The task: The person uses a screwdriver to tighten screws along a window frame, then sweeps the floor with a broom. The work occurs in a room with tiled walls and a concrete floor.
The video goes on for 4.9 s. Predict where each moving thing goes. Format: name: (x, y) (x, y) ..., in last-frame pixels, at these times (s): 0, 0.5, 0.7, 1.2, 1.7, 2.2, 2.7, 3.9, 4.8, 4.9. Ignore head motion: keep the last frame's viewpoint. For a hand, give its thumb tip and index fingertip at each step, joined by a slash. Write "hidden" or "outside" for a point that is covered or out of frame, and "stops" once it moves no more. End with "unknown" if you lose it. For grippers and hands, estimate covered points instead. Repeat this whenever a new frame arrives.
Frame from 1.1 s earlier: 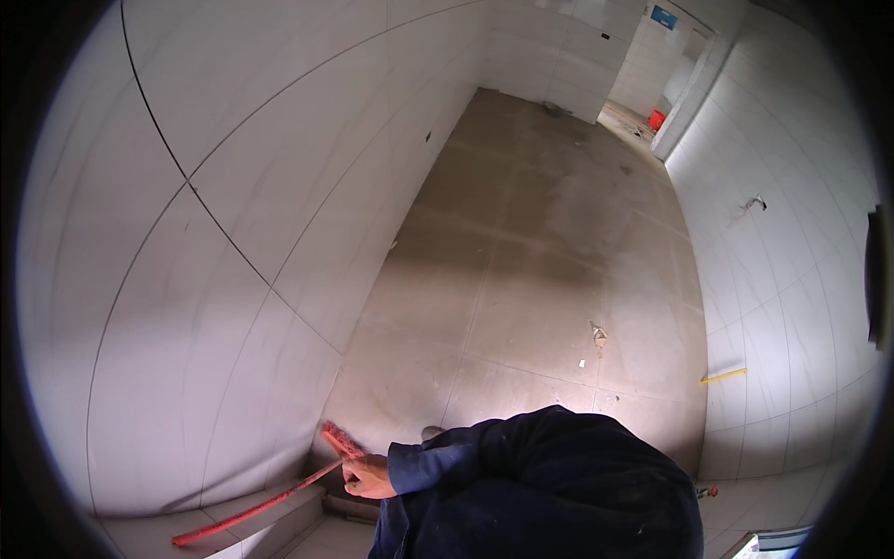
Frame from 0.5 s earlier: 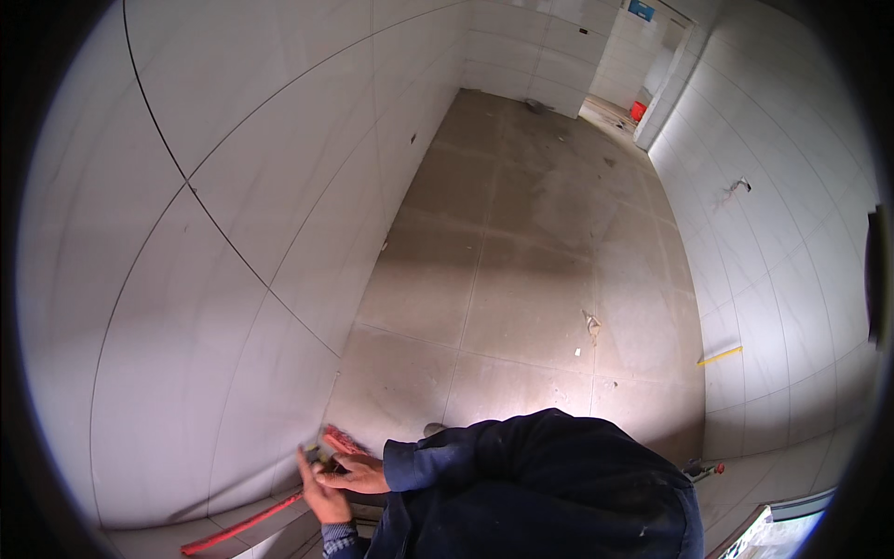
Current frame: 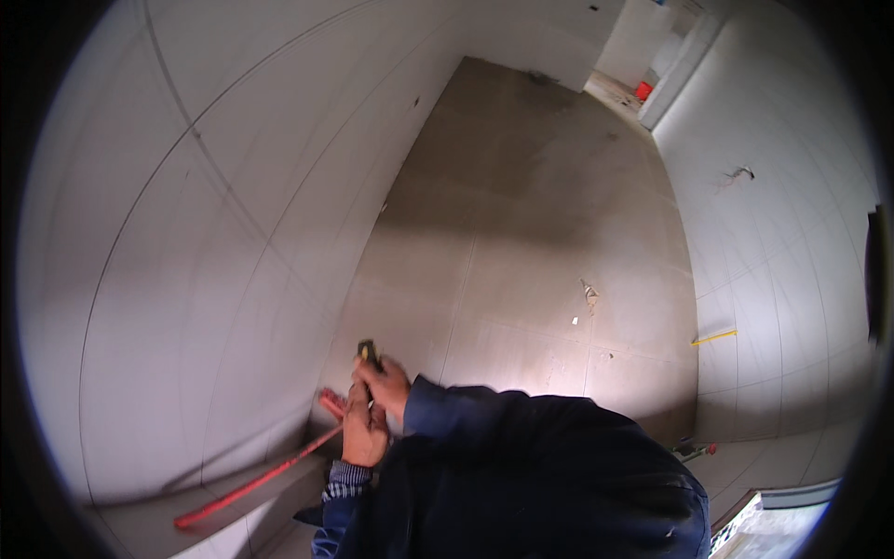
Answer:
yellow and black utility knife: (369, 355) (452, 372) (500, 412) (496, 410) (490, 409) (496, 404) (494, 421) hidden hidden hidden
small thin black hand tool: (369, 397) (374, 447) (380, 447) (382, 432) (389, 430) hidden hidden hidden hidden hidden
left hand: (380, 402)/(360, 371) (386, 441)/(381, 429) (389, 442)/(386, 431) (393, 429)/(389, 420) (399, 430)/(395, 422) (452, 418)/(451, 408) (497, 426)/(473, 424) (504, 436)/(495, 431) (499, 429)/(495, 425) (493, 424)/(490, 419)
right hand: (357, 358)/(359, 371) (452, 389)/(460, 369) (500, 423)/(499, 408) (500, 424)/(505, 411) (491, 422)/(488, 413) (497, 419)/(496, 412) (503, 429)/(483, 426) (505, 435)/(487, 432) (480, 429)/(490, 429) (474, 425)/(480, 425)

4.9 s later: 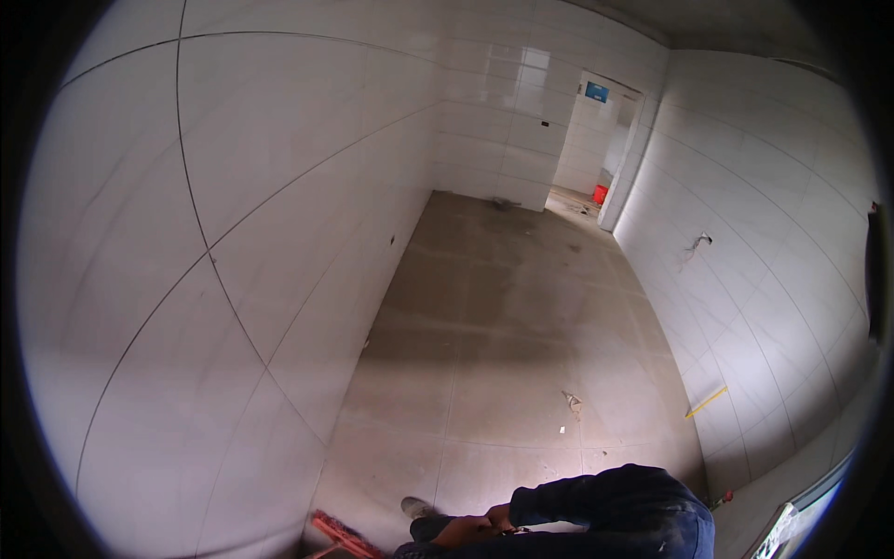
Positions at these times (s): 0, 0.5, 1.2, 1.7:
left hand: (494, 532)/(491, 528) (487, 529)/(484, 529) (448, 528)/(444, 527) (447, 526)/(446, 525)
right hand: (475, 534)/(481, 535) (486, 536)/(489, 532) (509, 526)/(520, 523) (495, 524)/(503, 517)

